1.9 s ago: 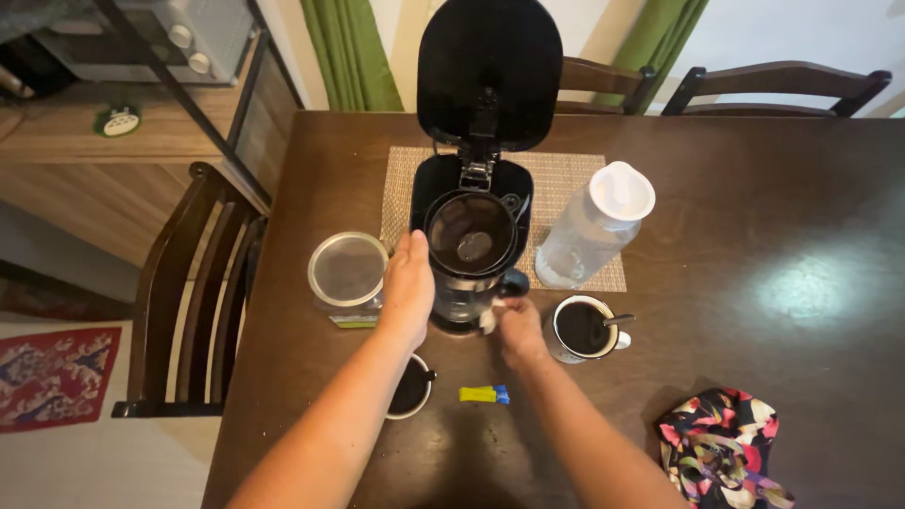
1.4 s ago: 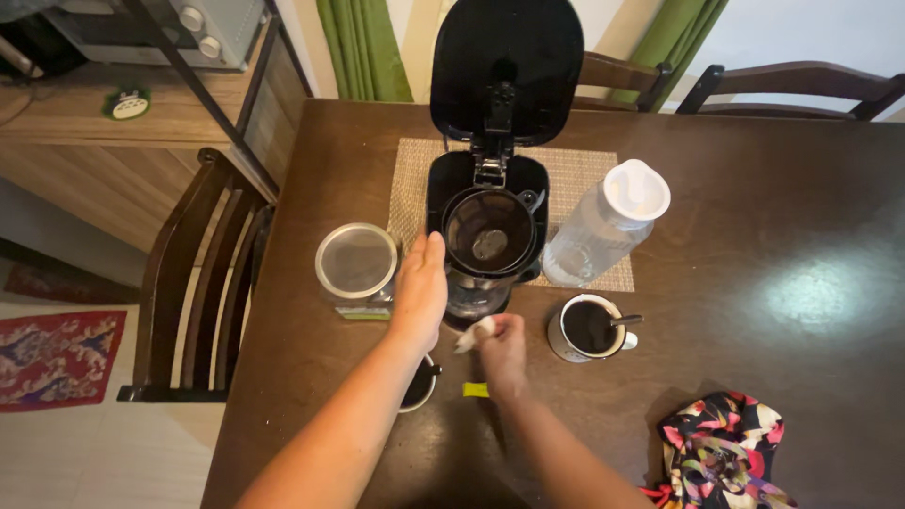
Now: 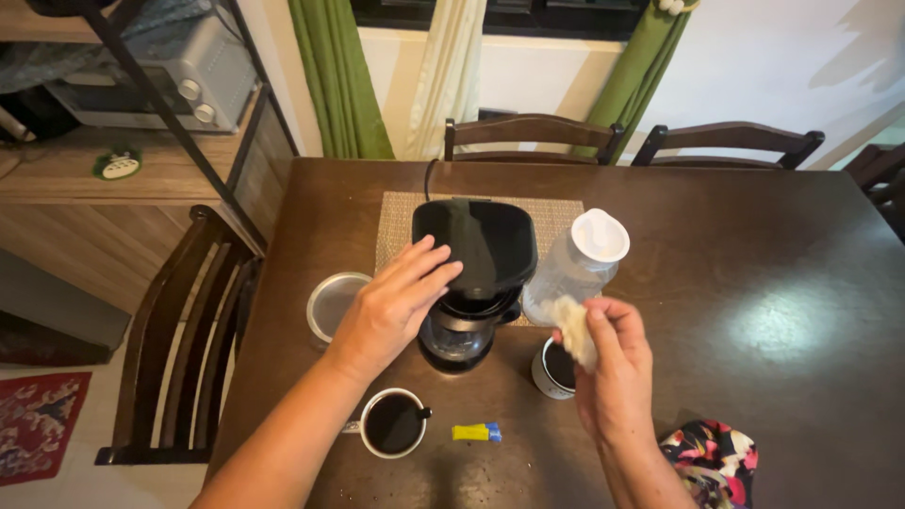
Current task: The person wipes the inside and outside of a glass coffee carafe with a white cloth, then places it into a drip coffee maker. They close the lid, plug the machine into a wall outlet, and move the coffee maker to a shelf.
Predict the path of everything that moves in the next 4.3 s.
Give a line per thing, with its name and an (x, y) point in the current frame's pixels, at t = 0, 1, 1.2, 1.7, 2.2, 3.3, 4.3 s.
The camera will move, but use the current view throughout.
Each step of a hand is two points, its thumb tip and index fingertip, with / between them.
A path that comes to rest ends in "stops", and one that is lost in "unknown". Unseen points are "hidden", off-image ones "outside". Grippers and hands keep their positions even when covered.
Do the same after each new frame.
crumpled white cloth: (573, 329) (478, 193) (431, 255) (461, 243) (489, 232) (446, 329) (493, 381)
left hand: (446, 289)/(455, 262) (452, 323)/(424, 277) (451, 322)/(382, 259) (449, 318)/(390, 261) (446, 332)/(392, 267) (427, 319)/(403, 266) (355, 315)/(354, 277)
right hand: (599, 311)/(592, 305) (475, 228)/(462, 201) (451, 296)/(422, 268) (475, 215)/(452, 192) (498, 228)/(493, 213) (446, 339)/(445, 318) (482, 410)/(491, 382)

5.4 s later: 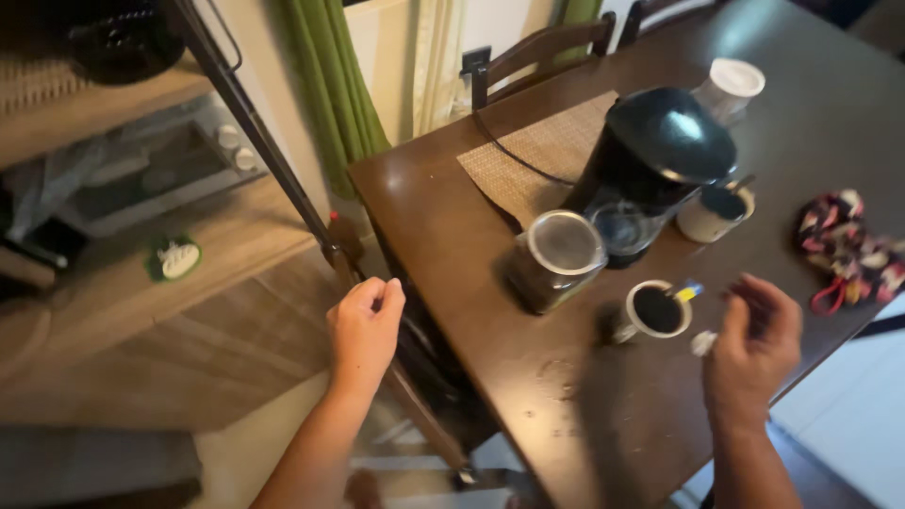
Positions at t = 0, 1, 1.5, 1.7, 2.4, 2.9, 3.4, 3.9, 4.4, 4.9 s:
black power plug with cord: (468, 71) (468, 71) (468, 71) (468, 71) (455, 47) (454, 42) (449, 44) (452, 47) (458, 15) outside
left hand: (395, 280)/(381, 303) (384, 185)/(375, 192) (432, 100)/(429, 99) (438, 77)/(441, 80) (457, 54)/(450, 54) (455, 52)/(447, 52) (452, 52)/(442, 56) (450, 53)/(447, 59) (462, 21)/(455, 17) outside
right hand: (734, 296)/(743, 284) (379, 337)/(400, 340) (417, 183)/(425, 186) (435, 164)/(439, 164) (475, 117)/(486, 108) (468, 140)/(482, 129) (464, 153)/(479, 147) (480, 192)/(477, 185) (474, 120)/(486, 108) (472, 95)/(483, 85)

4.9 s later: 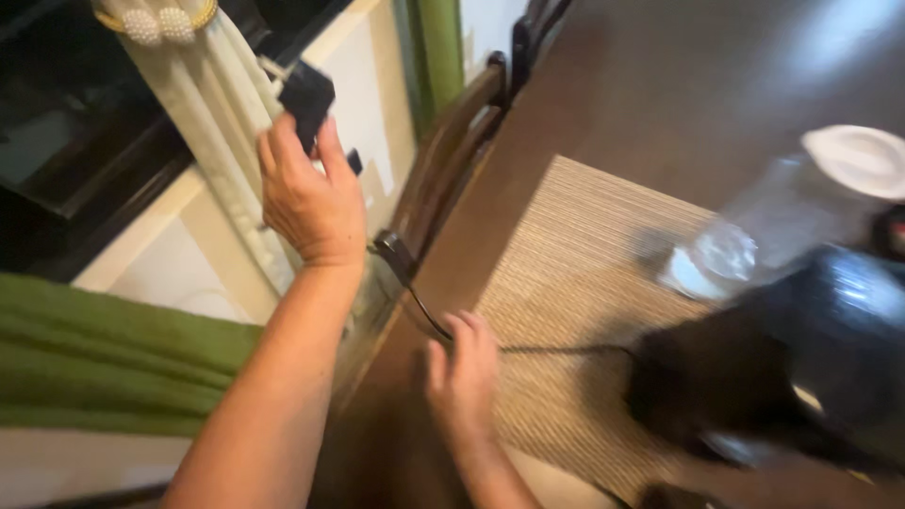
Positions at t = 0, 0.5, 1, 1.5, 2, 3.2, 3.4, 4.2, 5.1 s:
black power plug with cord: (305, 98) hidden hidden hidden hidden outside (748, 488) (614, 333) (549, 345)
right hand: (436, 343)/(447, 318) outside/(710, 436) outside unknown

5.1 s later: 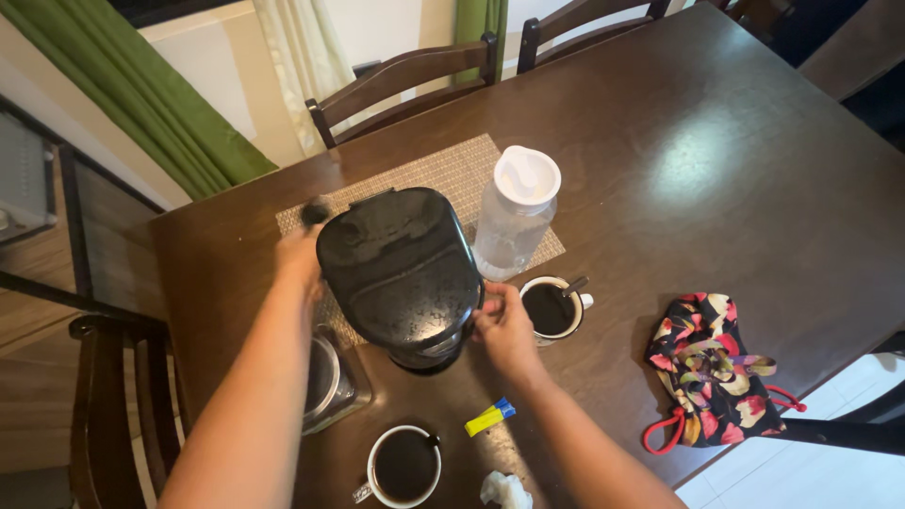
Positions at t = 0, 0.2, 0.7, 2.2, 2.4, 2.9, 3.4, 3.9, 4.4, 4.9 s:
black power plug with cord: (314, 215) (293, 233) (305, 219) (340, 235) (340, 232) (339, 232) (338, 235) hidden hidden hidden
left hand: (323, 225)/(329, 231) (304, 243)/(314, 252) (336, 233)/(334, 217) (342, 237)/(381, 237) (345, 236)/(380, 238) (348, 239)/(378, 239) (347, 239)/(378, 237) (347, 251)/(371, 249) (313, 244)/(331, 237) (301, 273)/(340, 266)
right hand: (476, 315)/(486, 289) (479, 305)/(485, 283) (468, 303)/(466, 273) (471, 283)/(457, 283) (474, 282)/(457, 282) (471, 284)/(453, 285) (471, 277)/(447, 279) (471, 293)/(465, 313) (457, 320)/(462, 310) (446, 330)/(455, 313)

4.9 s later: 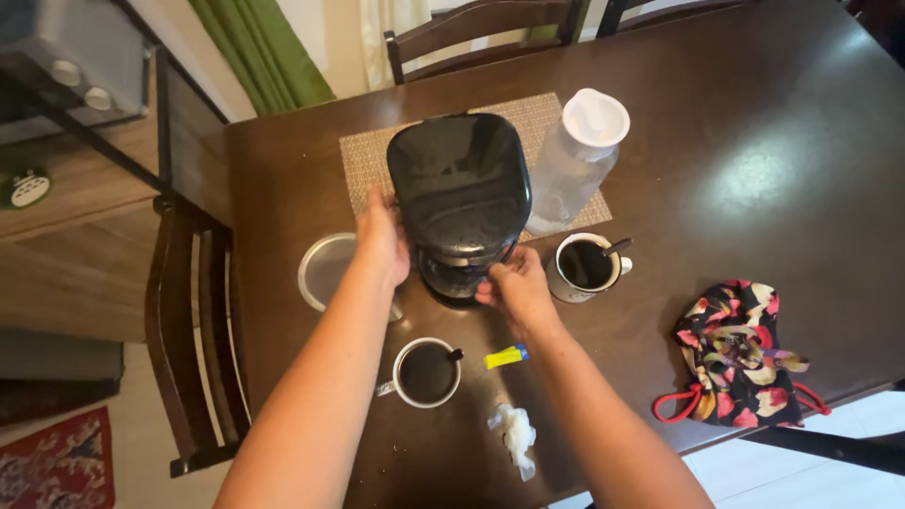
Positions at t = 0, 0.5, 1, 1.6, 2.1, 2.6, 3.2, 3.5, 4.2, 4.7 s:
crumpled white cloth: (515, 437) (515, 437) (550, 376) (582, 397) (494, 399) (508, 401) stops
left hand: (369, 188)/(403, 191) (337, 220)/(372, 214) (345, 437)/(366, 415) (535, 426)/(542, 416) (500, 363)/(504, 350) (411, 261)/(412, 242) (424, 254)/(425, 250) (435, 274)/(427, 273) (444, 254)/(415, 215) (481, 264)/(420, 213)
right hand: (491, 265)/(501, 253) (514, 358)/(521, 354) (553, 394)/(563, 379) (588, 416)/(593, 399) (500, 402)/(495, 383) (471, 273)/(487, 197) (480, 272)/(477, 196) (479, 271)/(470, 194) (488, 269)/(478, 188) (490, 267)/(482, 192)

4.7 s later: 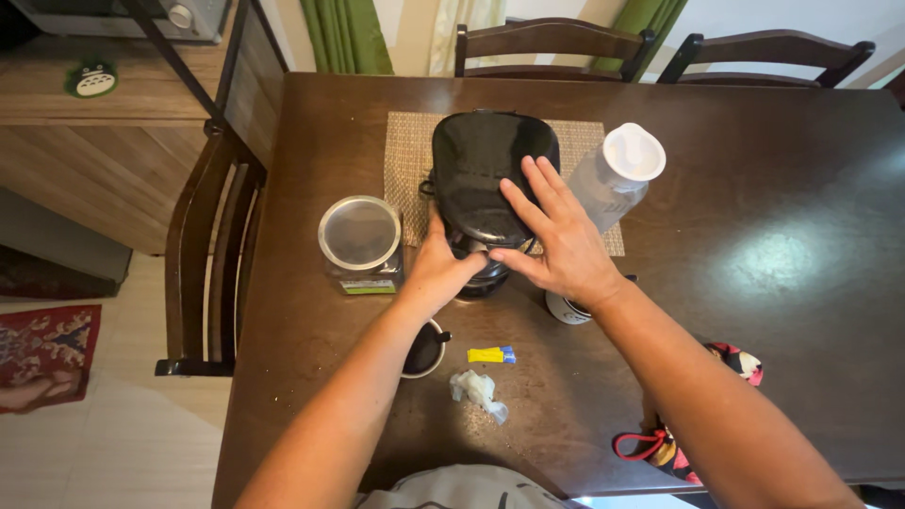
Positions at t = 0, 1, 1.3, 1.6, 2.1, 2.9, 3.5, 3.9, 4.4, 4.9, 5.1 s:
left hand: (486, 253)/(442, 192) (420, 191)/(426, 169) (423, 192)/(436, 170) (419, 192)/(434, 168) (426, 194)/(432, 168) (442, 167)/(418, 134) (505, 265)/(526, 172) (503, 260)/(523, 176) (509, 262)/(525, 183) (511, 253)/(531, 192) (508, 259)/(527, 190)
right hand: (494, 255)/(505, 184) (493, 254)/(508, 186) (493, 252)/(510, 187) (491, 248)/(508, 185) (489, 256)/(512, 149) (510, 253)/(545, 161) (471, 272)/(524, 232) (468, 262)/(520, 216) (457, 256)/(526, 219) (460, 252)/(522, 215) (461, 256)/(519, 215)

